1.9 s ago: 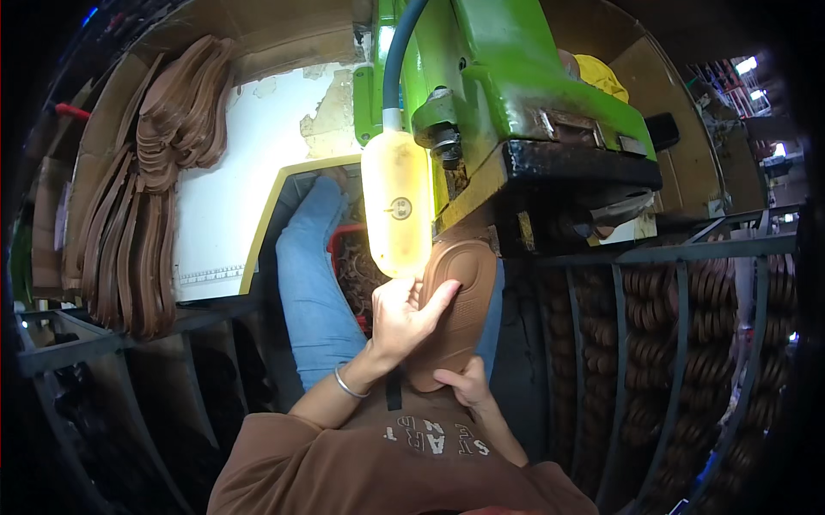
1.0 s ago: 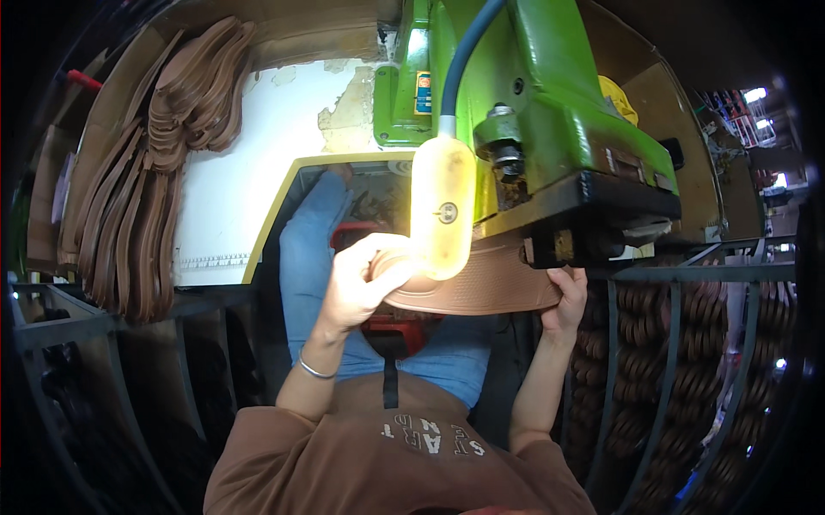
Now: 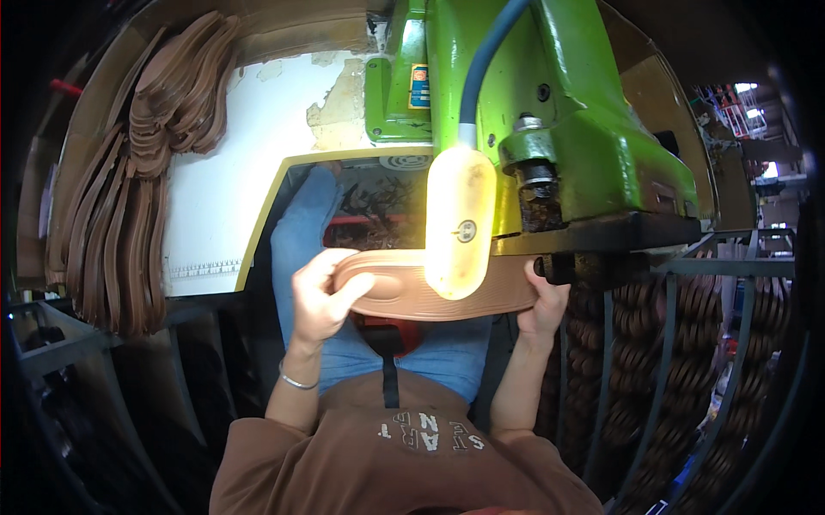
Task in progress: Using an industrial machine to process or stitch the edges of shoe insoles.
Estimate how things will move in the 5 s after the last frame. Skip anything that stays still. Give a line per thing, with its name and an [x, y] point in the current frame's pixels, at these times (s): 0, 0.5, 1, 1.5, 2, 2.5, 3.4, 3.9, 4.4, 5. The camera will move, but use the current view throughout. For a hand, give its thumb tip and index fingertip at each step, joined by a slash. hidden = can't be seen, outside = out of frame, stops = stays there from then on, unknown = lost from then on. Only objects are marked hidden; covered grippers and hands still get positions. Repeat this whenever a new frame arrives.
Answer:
brown rubber shoe sole: [432, 288] [423, 303] [439, 299] [454, 293] [435, 308] [445, 304] [498, 289] [491, 285] [521, 283] [419, 283]
left hand: [368, 276]/[361, 257] [386, 323]/[379, 311] [443, 282]/[417, 271] [432, 292]/[408, 276] [400, 291]/[386, 285] [456, 269]/[443, 258] [450, 279]/[446, 257] [421, 276]/[418, 249] [470, 275]/[473, 262] [349, 261]/[352, 243]
right hand: [532, 270]/[547, 246] [460, 266]/[472, 234] [511, 270]/[523, 255] [516, 272]/[529, 257] [497, 269]/[509, 259] [462, 284]/[473, 258] [571, 290]/[575, 277] [571, 247]/[573, 230] [618, 255]/[618, 237] [549, 251]/[547, 238]

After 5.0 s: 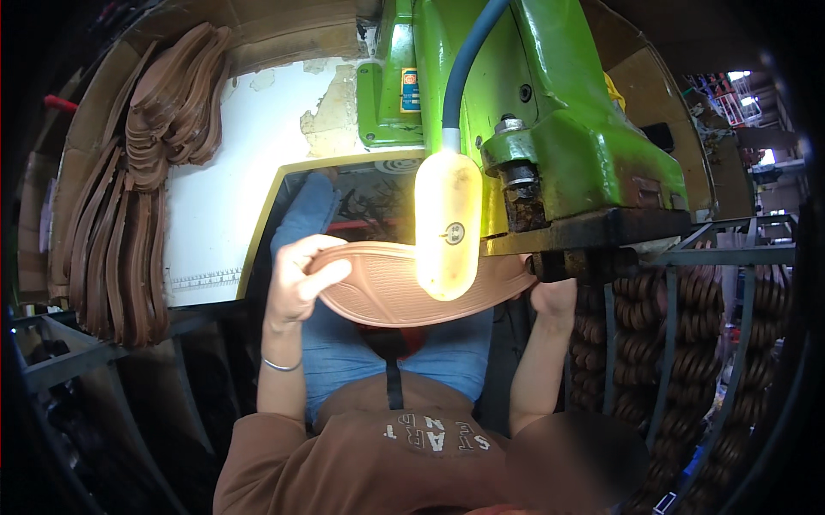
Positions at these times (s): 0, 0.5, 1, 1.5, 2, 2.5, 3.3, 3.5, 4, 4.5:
brown rubber shoe sole: [415, 286] [408, 318] [458, 309] [460, 323] [482, 279] [432, 301] hidden hidden hidden hidden
brown rubber shoe sole: [168, 67] [168, 67] [168, 67] [168, 67] [168, 67] [168, 67] [280, 275] [421, 316] [460, 318] [496, 310]
left hand: [346, 267]/[348, 249] [347, 347]/[336, 338] [434, 300]/[435, 275] [456, 274]/[460, 266] [420, 271]/[421, 252] [169, 121]/[170, 120] [264, 322]/[252, 281] [403, 339]/[410, 275] [489, 275]/[480, 280] [471, 276]/[468, 269]
right hand: [543, 249]/[540, 235] [445, 268]/[457, 236] [503, 329]/[506, 310] [467, 376]/[461, 365] [560, 267]/[553, 255] [511, 293]/[507, 275] [506, 275]/[526, 248] [462, 337]/[467, 294] [427, 372]/[431, 345] [544, 335]/[547, 317]

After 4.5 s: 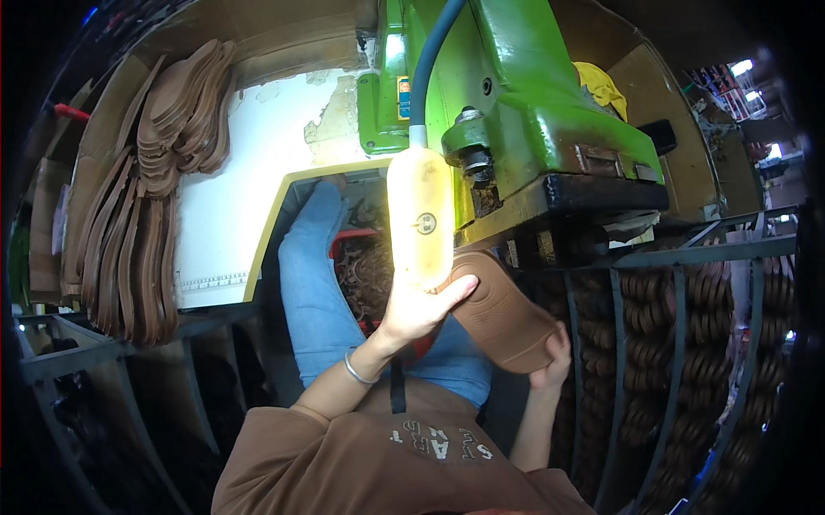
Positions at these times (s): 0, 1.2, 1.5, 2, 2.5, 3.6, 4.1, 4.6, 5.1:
brown rubber shoe sole: [499, 313] [394, 306] [482, 272] [401, 290] [431, 305] [470, 322] [497, 323] [461, 312] [485, 320]
left hand: [470, 276]/[468, 270] [314, 315]/[312, 304] [431, 285]/[425, 263] [317, 261]/[322, 250] [435, 295]/[428, 264] [456, 271]/[455, 255] [451, 280]/[446, 266] [424, 277]/[414, 253] [467, 266]/[467, 263]
right hand: [549, 339]/[552, 320] [471, 259]/[483, 230] [567, 232]/[570, 217] [495, 259]/[499, 240] [459, 264]/[473, 240] [462, 384]/[462, 361] [530, 377]/[529, 356] [490, 350]/[491, 329] [478, 380]/[476, 359]

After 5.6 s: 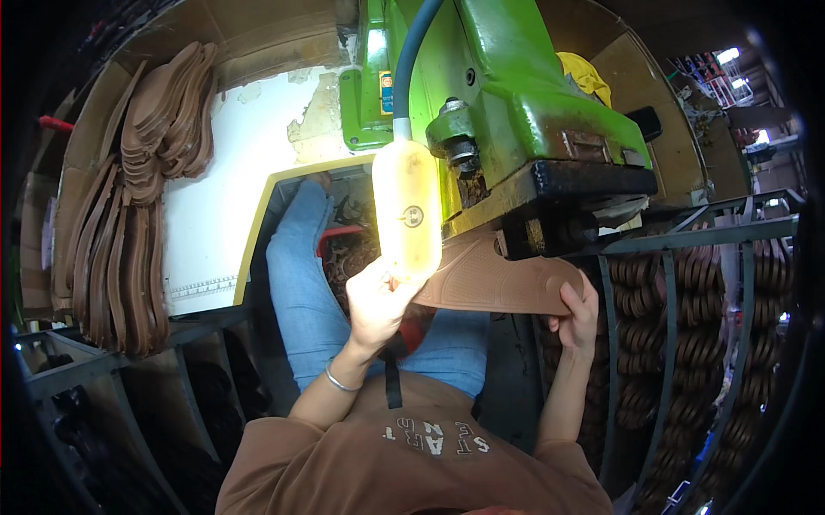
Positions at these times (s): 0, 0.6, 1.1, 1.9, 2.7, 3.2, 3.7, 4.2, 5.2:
brown rubber shoe sole: [487, 281] [491, 281] [410, 291] [438, 289] [487, 303] [494, 294] [456, 283] [469, 294] [484, 299]
left hand: [427, 276]/[420, 254] [431, 275]/[426, 260] [334, 297]/[332, 281] [385, 298]/[375, 272] [436, 267]/[433, 256] [444, 265]/[435, 253] [339, 286]/[366, 270] [349, 247]/[371, 244] [451, 281]/[442, 273]
right hand: [567, 283]/[561, 277] [573, 269]/[565, 262] [500, 252]/[496, 247] [508, 293]/[512, 275] [531, 341]/[523, 333] [550, 319]/[541, 309] [546, 257]/[538, 252] [552, 299]/[546, 282] [548, 310]/[541, 294]

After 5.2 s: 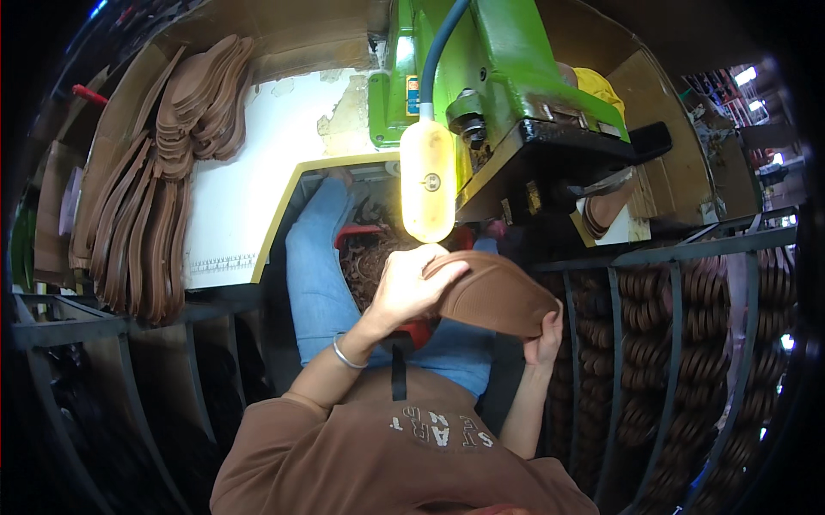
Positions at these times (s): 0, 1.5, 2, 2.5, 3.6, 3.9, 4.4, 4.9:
brown rubber shoe sole: [492, 294] [449, 304] [603, 152] hidden hidden hidden hidden hidden
brown rubber shoe sole: [198, 75] [198, 75] [211, 60] [193, 171] [454, 303] [483, 301] [506, 269] [426, 273]
left hand: [461, 269]/[453, 263] [441, 362]/[442, 347] [209, 76]/[189, 76] [207, 223]/[150, 200] [466, 269]/[460, 252] [469, 265]/[459, 241] [457, 264]/[453, 245] [362, 278]/[358, 254]
right hand: [554, 310]/[548, 296] [453, 257]/[475, 220] [599, 176]/[616, 186] [484, 226]/[488, 215] [437, 361]/[434, 341] [503, 345]/[509, 330] [571, 261]/[580, 252] [513, 255]/[524, 228]

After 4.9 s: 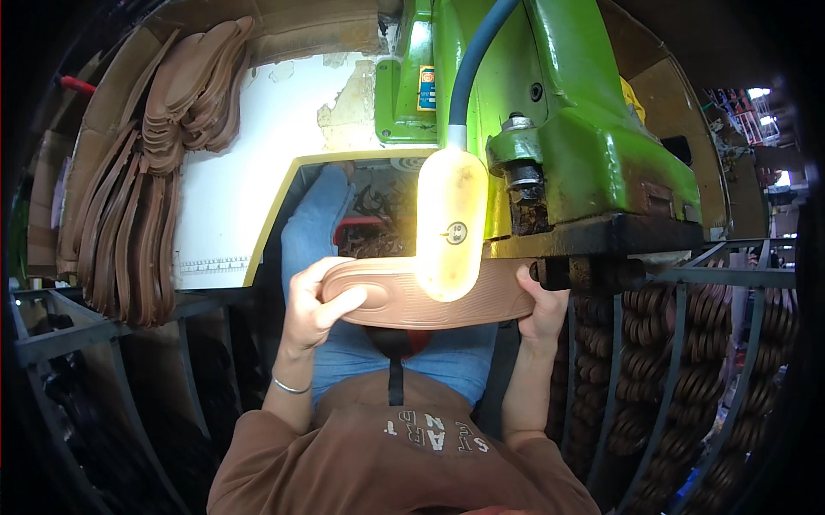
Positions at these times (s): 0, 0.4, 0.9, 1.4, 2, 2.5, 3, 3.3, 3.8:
brown rubber shoe sole: [432, 294] [426, 314] [436, 329] [434, 325] [466, 325] [498, 294] [400, 288] [437, 316] [477, 321]
left hand: [362, 295]/[359, 266] [385, 337]/[390, 310] [433, 285]/[431, 271] [449, 274]/[440, 264] [458, 280]/[454, 277] [436, 272]/[436, 252] [308, 279]/[303, 266] [414, 334]/[414, 308] [474, 292]/[471, 267]
right hand: [524, 274]/[538, 246] [467, 270]/[484, 239] [482, 262]/[494, 242] [494, 264]/[501, 252] [474, 377]/[477, 355] [579, 271]/[586, 251] [465, 270]/[482, 236] [451, 267]/[467, 237] [483, 365]/[487, 352]

